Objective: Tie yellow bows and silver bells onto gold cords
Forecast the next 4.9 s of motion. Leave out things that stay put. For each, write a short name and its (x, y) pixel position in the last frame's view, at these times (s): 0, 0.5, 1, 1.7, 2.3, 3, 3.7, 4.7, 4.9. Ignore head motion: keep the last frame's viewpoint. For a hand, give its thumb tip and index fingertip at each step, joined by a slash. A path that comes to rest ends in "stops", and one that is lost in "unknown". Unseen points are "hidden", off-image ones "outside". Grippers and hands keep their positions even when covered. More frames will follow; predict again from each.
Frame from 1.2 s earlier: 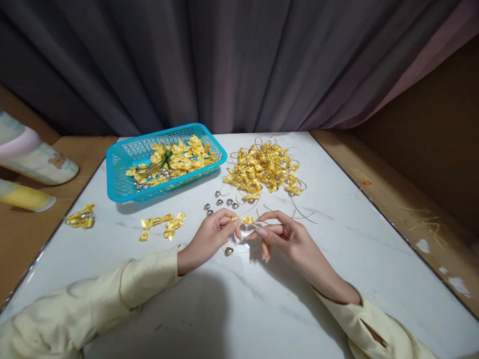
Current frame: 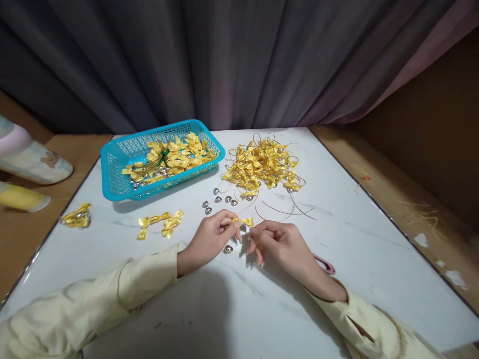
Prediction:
yellow ribbon bow: (243, 221) (243, 222) (242, 224) (242, 224) (242, 228) (243, 225) (243, 225) (248, 227) (249, 231)
right hand: (251, 230)/(251, 248) (251, 230)/(250, 245) (254, 226)/(252, 239) (251, 229)/(248, 239) (252, 229)/(250, 242) (254, 227)/(254, 239) (249, 223)/(254, 244) (251, 233)/(247, 233) (253, 229)/(252, 240)

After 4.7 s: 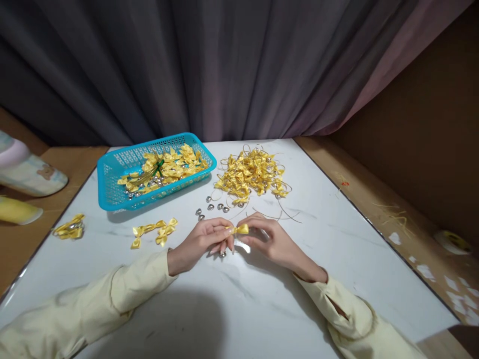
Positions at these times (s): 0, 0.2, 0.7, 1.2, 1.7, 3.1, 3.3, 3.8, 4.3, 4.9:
yellow ribbon bow: (237, 230) (238, 234) (239, 233) (223, 205) (222, 176) (234, 194) (237, 198) (222, 175) (223, 183) (219, 180)
silver bell: (223, 253) (223, 253) hidden hidden hidden (230, 204) (238, 205) (221, 186) stops
left hand: (234, 230)/(236, 233) (234, 233)/(237, 237) (233, 229)/(234, 235) (216, 202)/(220, 210) (214, 171)/(218, 179) (229, 190)/(230, 198) (231, 193)/(233, 206) (216, 179)/(220, 184) (219, 178)/(224, 182) (216, 178)/(216, 189)
right hand: (240, 236)/(237, 236) (243, 232)/(242, 242) (248, 223)/(248, 229) (286, 195)/(281, 198) (284, 138)/(271, 145) (286, 149)/(288, 142) (285, 152)/(287, 144) (255, 163)/(253, 167) (228, 177)/(233, 200) (223, 191)/(227, 191)

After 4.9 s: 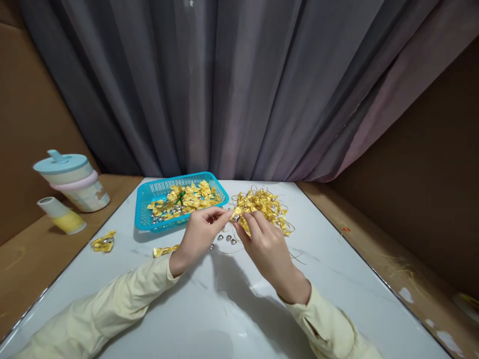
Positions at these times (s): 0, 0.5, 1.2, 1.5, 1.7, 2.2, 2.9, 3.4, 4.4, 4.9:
yellow ribbon bow: (236, 213) (237, 214) (236, 212) (237, 214) (236, 213) (239, 215) (252, 235) (250, 229) (242, 223) (236, 246)
silver bell: (237, 218) (238, 220) (239, 219) (239, 219) (239, 219) (244, 228) (253, 242) (251, 238) (245, 230) (231, 255)
left hand: (234, 212)/(232, 221) (232, 214)/(233, 219) (234, 212)/(233, 221) (233, 213)/(233, 219) (231, 213)/(233, 219) (235, 211)/(235, 220) (246, 232)/(246, 242) (244, 228)/(244, 239) (239, 221)/(241, 220) (240, 239)/(246, 249)
right hand: (238, 222)/(240, 223) (240, 216)/(241, 231) (240, 219)/(238, 221) (241, 214)/(245, 231) (241, 213)/(241, 230) (260, 205)/(256, 201) (274, 208)/(273, 201) (267, 202)/(265, 204) (247, 223)/(258, 243) (248, 221)/(260, 244)

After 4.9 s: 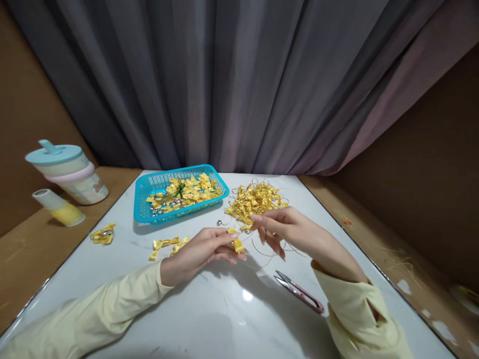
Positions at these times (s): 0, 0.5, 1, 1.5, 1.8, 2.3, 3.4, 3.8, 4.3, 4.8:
yellow ribbon bow: (236, 240) (224, 264) (222, 279) (223, 284) (222, 282) (224, 276) (224, 276) (224, 276) hidden hidden
silver bell: (231, 249) (219, 268) (221, 286) (223, 291) (218, 288) hidden (222, 283) (222, 283) hidden hidden
gold cord: (295, 249) (295, 249) hidden hidden hidden (285, 234) (242, 253) (240, 254) (240, 272) (241, 284)
left hand: (241, 233)/(246, 243) (226, 257)/(226, 274) (226, 275)/(220, 280) (224, 285)/(227, 286) (221, 284)/(231, 282) (216, 322)/(240, 311) (234, 248)/(231, 254) (232, 252)/(235, 259) (234, 268)/(227, 281) (237, 282)/(227, 293)
right hand: (249, 215)/(261, 238) (274, 191)/(278, 202) (243, 211)/(241, 216) (248, 223)/(242, 229) (274, 242)/(271, 241) (286, 236)/(285, 227) (246, 252)/(244, 237) (248, 252)/(242, 239) (245, 275)/(247, 282) (248, 283)/(249, 289)

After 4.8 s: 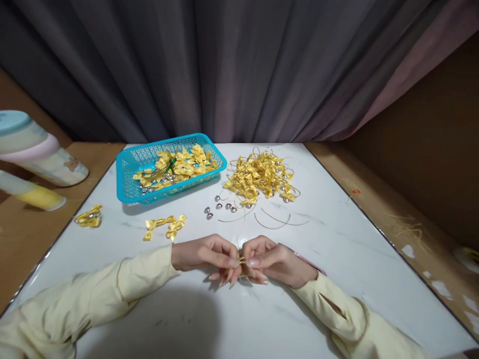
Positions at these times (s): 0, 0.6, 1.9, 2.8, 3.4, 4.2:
gold cord: (242, 260) (240, 269) (237, 279) (243, 276) stops
left hand: (238, 262)/(227, 273) (235, 273)/(226, 282) (236, 285)/(230, 294) (240, 277)/(235, 286) (239, 278)/(234, 285) (244, 276)/(239, 286)
right hand: (250, 263)/(252, 268) (251, 273)/(250, 278) (243, 283)/(239, 287) (249, 278)/(240, 281) (246, 278)/(238, 285) (249, 275)/(241, 281)

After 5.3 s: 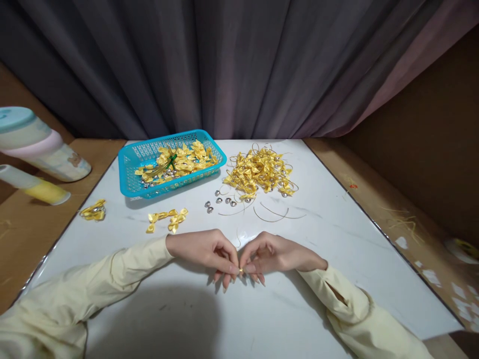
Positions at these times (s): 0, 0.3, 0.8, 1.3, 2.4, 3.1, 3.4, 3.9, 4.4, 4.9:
yellow ribbon bow: hidden hidden (227, 250) (227, 252) (235, 223) (236, 219) (236, 223) (235, 225) (239, 223) (231, 228)
silver bell: hidden hidden (222, 254) (221, 256) hidden (231, 221) hidden hidden hidden (226, 232)
gold cord: (241, 270) (239, 270) (242, 237) (238, 266) (238, 231) (232, 235) (237, 231) (241, 229) (240, 232) (237, 245)
left hand: (243, 273)/(236, 283) (243, 273)/(236, 282) (238, 238)/(240, 236) (226, 242)/(225, 246) (229, 220)/(231, 223) (230, 214)/(229, 225) (232, 220)/(232, 229) (237, 228)/(233, 231) (234, 222)/(234, 232) (228, 228)/(219, 237)
right hand: (248, 274)/(241, 276) (243, 273)/(241, 276) (252, 241)/(247, 253) (246, 258)/(249, 276) (242, 226)/(238, 236) (238, 233)/(237, 240) (240, 226)/(238, 233) (242, 222)/(241, 232) (248, 223)/(243, 233) (245, 241)/(247, 248)

